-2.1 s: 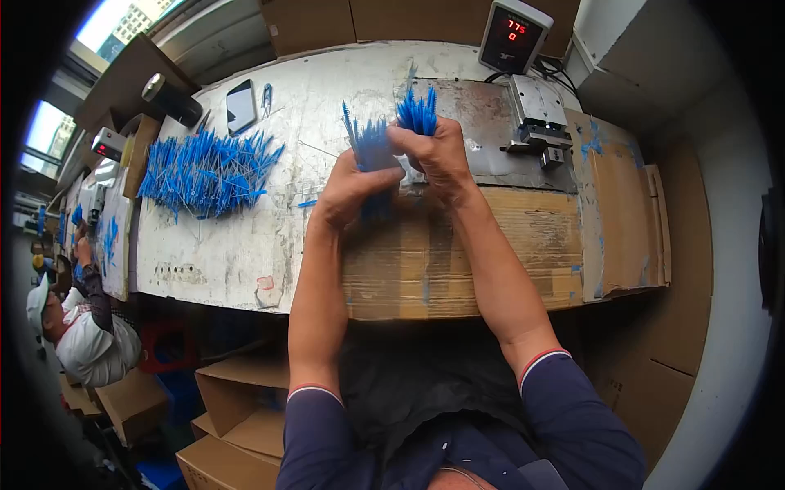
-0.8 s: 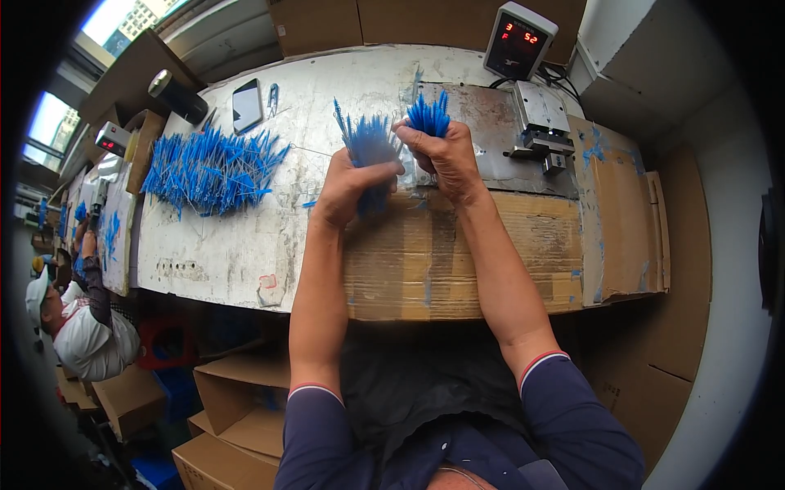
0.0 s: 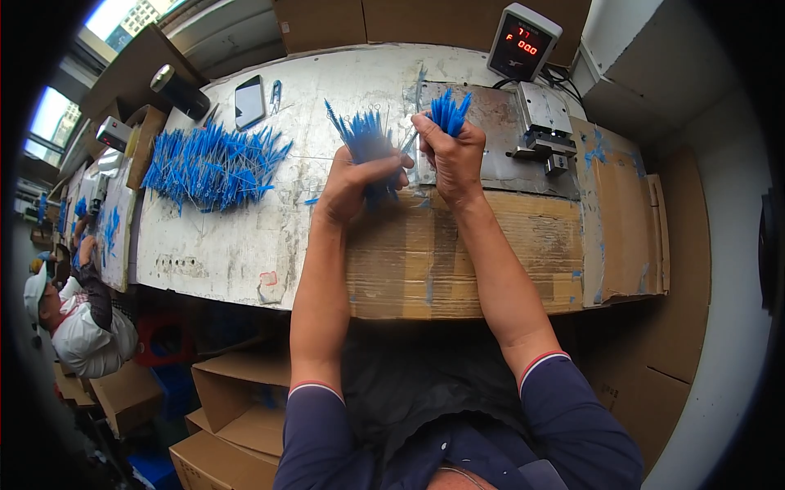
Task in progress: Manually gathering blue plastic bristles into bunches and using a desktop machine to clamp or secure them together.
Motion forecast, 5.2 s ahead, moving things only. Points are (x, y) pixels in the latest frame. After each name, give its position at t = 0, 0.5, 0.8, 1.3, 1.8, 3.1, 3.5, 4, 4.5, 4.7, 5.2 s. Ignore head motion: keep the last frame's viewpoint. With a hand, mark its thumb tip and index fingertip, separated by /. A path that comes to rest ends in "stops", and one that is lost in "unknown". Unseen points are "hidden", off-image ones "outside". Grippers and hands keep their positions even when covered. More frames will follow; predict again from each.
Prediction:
loose bunch of blue plastic bristles: (372, 156) (359, 151) (345, 147) (328, 147) (351, 147) (364, 158) (368, 159) (367, 159) (372, 160) (368, 159) (358, 151)
aligned bunch of blue plastic bristles: (446, 130) (490, 121) (476, 123) (415, 140) (414, 140) (443, 129) (440, 132) (443, 128) (434, 133) (435, 133) (447, 132)
left hand: (395, 160)/(396, 153) (389, 157)/(386, 141) (365, 138)/(360, 126) (346, 132)/(341, 124) (380, 149)/(379, 137) (390, 159)/(390, 150) (398, 162)/(393, 152) (392, 164)/(392, 151) (397, 167)/(401, 153) (394, 161)/(392, 151) (385, 150)/(381, 143)
right hand: (419, 119)/(418, 123) (476, 102)/(475, 111) (463, 104)/(459, 110) (395, 143)/(394, 139) (395, 131)/(390, 131) (412, 120)/(415, 124) (413, 119)/(414, 125) (417, 115)/(418, 117) (406, 126)/(411, 129) (409, 124)/(411, 126) (420, 118)/(423, 124)

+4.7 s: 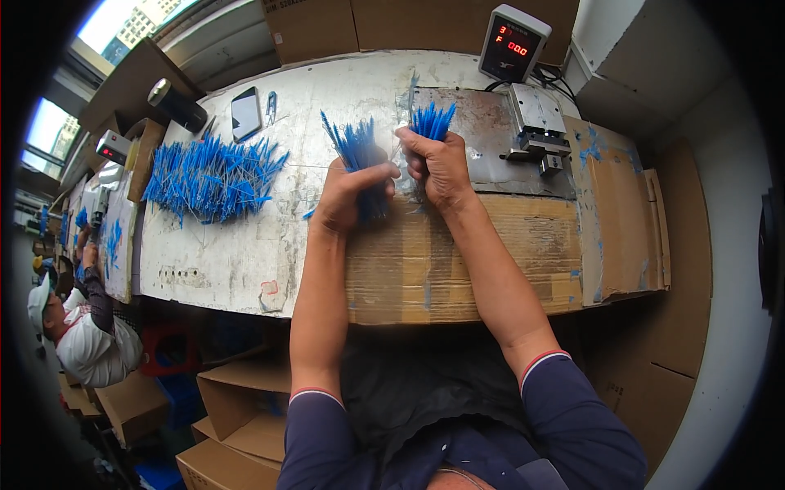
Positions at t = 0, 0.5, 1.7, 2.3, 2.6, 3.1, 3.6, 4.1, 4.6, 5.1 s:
loose bunch of blue plastic bristles: (363, 168) (353, 160) (313, 161) (325, 157) (331, 157) (360, 165) (362, 166) (359, 166) (367, 171) (361, 168)
aligned bunch of blue plastic bristles: (428, 140) (440, 138) (417, 147) (386, 154) (398, 148) (398, 146) (401, 145) (417, 140) (409, 145) (445, 135)
left hand: (388, 169)/(387, 159) (379, 158)/(376, 151) (332, 139)/(322, 133) (354, 144)/(347, 136) (355, 149)/(349, 130) (379, 172)/(380, 147) (380, 174)/(381, 148) (378, 161)/(374, 134) (388, 173)/(386, 144) (374, 157)/(374, 133)
right hand: (402, 131)/(404, 134) (412, 125)/(415, 131) (389, 142)/(392, 143) (363, 157)/(367, 155) (377, 151)/(381, 157) (372, 161)/(369, 151) (378, 162)/(376, 154) (397, 143)/(393, 143) (383, 151)/(383, 151) (427, 122)/(424, 127)

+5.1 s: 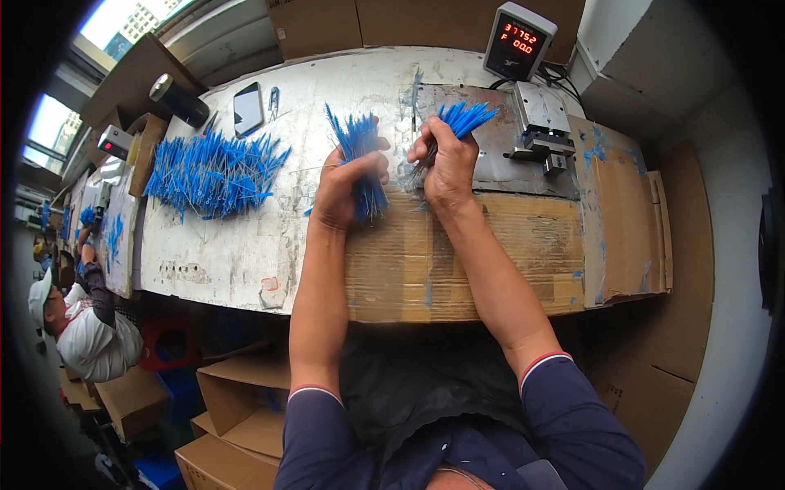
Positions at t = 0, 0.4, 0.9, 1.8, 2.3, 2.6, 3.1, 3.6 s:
loose bunch of blue plastic bristles: (363, 164) (370, 169) (376, 171) (355, 162) (359, 163) (359, 163) (356, 162) (383, 175)
aligned bunch of blue plastic bristles: (449, 132) (424, 137) (432, 133) (466, 129) (457, 131) (462, 132) (457, 130) (487, 132)
left hand: (377, 154)/(377, 129) (388, 166)/(392, 146) (397, 172)/(399, 155) (374, 148)/(364, 122) (380, 151)/(371, 131) (381, 150)/(371, 133) (374, 148)/(366, 132) (413, 176)/(404, 165)
right hand: (431, 118)/(428, 124) (397, 134)/(395, 130) (408, 132)/(404, 133) (455, 111)/(450, 108) (444, 114)/(439, 112) (452, 114)/(446, 113) (442, 113)/(442, 116) (483, 112)/(474, 120)

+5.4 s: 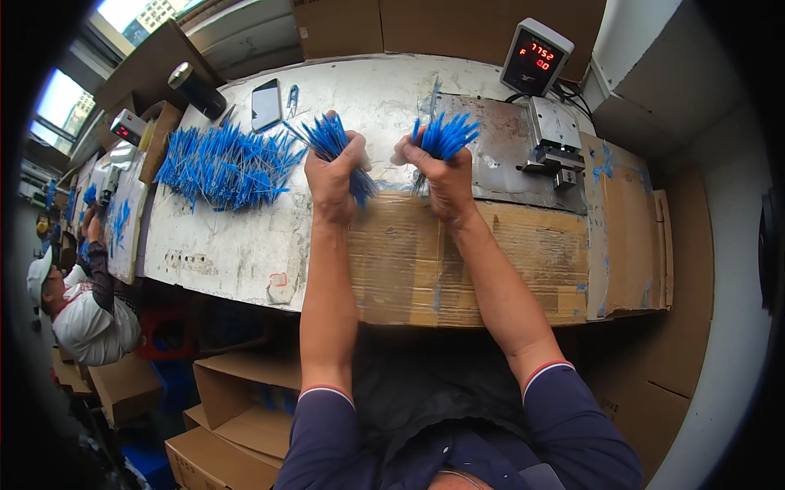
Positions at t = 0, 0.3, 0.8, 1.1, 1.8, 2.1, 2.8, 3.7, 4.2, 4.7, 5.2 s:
loose bunch of blue plastic bristles: (340, 154) (362, 161) (377, 170) (372, 167) (367, 168) (372, 168) (356, 164) (367, 167) (385, 175) (372, 167) (389, 175)
aligned bunch of blue plastic bristles: (438, 149) (432, 151) (418, 144) (434, 147) (458, 139) (404, 152) (421, 149) (442, 142) (449, 141) (488, 137) (457, 141)
left hand: (362, 141)/(344, 123) (379, 151)/(371, 126) (392, 166)/(394, 137) (389, 157)/(386, 131) (383, 148)/(376, 133) (390, 150)/(388, 143) (365, 139)/(362, 128) (364, 135)/(380, 123) (403, 160)/(410, 157) (394, 150)/(391, 136) (415, 166)/(416, 149)
right hand: (402, 151)/(401, 143) (404, 149)/(404, 146) (397, 149)/(393, 137) (414, 141)/(407, 143) (441, 127)/(437, 133) (393, 160)/(397, 158) (408, 165)/(405, 158) (414, 136)/(417, 138) (426, 129)/(426, 136) (471, 114)/(468, 124) (434, 125)/(436, 131)

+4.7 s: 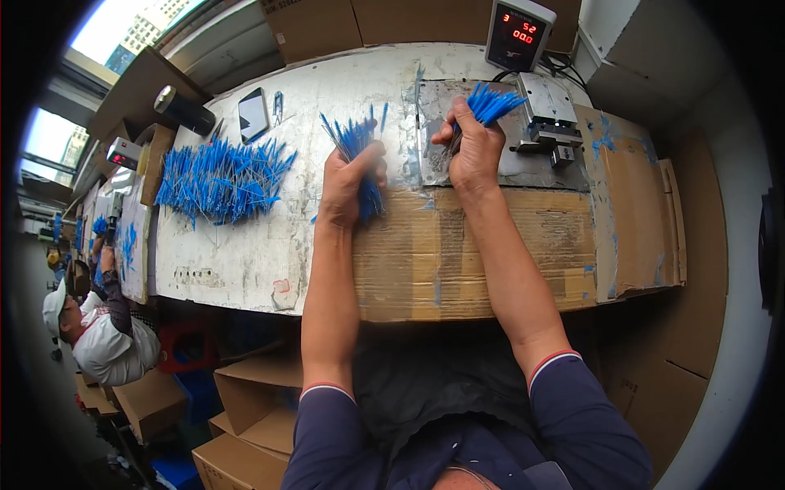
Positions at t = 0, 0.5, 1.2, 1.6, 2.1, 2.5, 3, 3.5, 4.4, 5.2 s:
loose bunch of blue plastic bristles: (361, 165) (378, 172) (378, 174) (370, 172) (374, 174) (363, 168) stops
aligned bunch of blue plastic bristles: (475, 120) (444, 128) (456, 124) (434, 128) (471, 118) (471, 120) (410, 138) (416, 136) (423, 137) (440, 129)
left hand: (380, 145)/(377, 132) (402, 159)/(404, 141) (401, 161)/(402, 136) (382, 154)/(390, 126) (392, 164)/(398, 138) (376, 148)/(379, 123) (366, 142)/(384, 125) (389, 157)/(388, 126) (387, 152)/(380, 127) (381, 149)/(386, 126)
right hand: (455, 99)/(453, 110) (418, 115)/(421, 120) (431, 109)/(432, 117) (409, 126)/(412, 133) (442, 102)/(440, 105) (449, 102)/(451, 113) (384, 154)/(384, 150) (390, 146)/(389, 143) (398, 138)/(399, 138) (414, 122)/(415, 125)

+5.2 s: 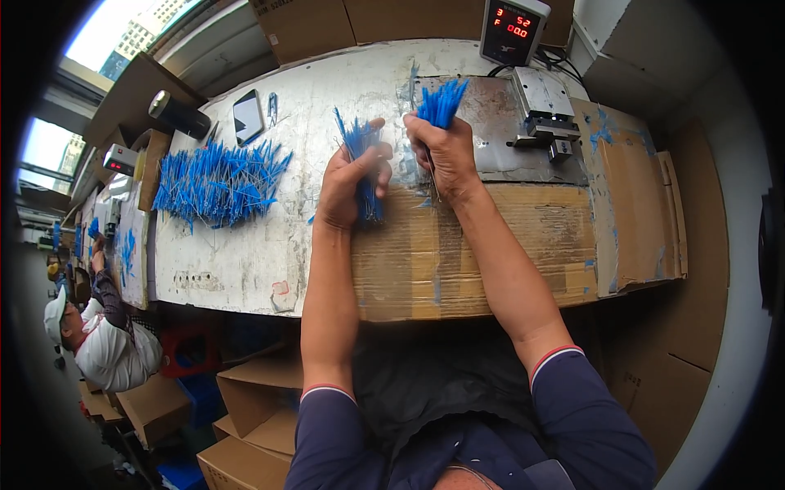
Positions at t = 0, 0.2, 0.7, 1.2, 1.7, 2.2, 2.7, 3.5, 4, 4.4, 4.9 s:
loose bunch of blue plastic bristles: (364, 168) (364, 168) (369, 171) (369, 170) (365, 169) (368, 169) (368, 170) (369, 170) (333, 165) (342, 162) (328, 164)
aligned bunch of blue plastic bristles: (435, 126) (411, 133) (420, 131) (427, 129) (472, 120) (415, 132) (416, 132) (413, 134) (451, 120) (454, 129) (414, 142)
left hand: (377, 148)/(381, 124) (379, 151)/(384, 126) (387, 156)/(392, 128) (384, 153)/(390, 128) (380, 150)/(382, 128) (388, 157)/(386, 128) (388, 155)/(389, 129) (386, 152)/(389, 131) (325, 136)/(322, 127) (350, 135)/(343, 122) (331, 138)/(326, 123)
right hand: (409, 120)/(410, 123) (387, 140)/(384, 138) (396, 142)/(392, 138) (401, 133)/(401, 131) (456, 100)/(454, 105) (388, 142)/(393, 140) (391, 142)/(388, 134) (389, 146)/(385, 135) (422, 110)/(426, 113) (427, 112)/(431, 116) (384, 140)/(386, 142)

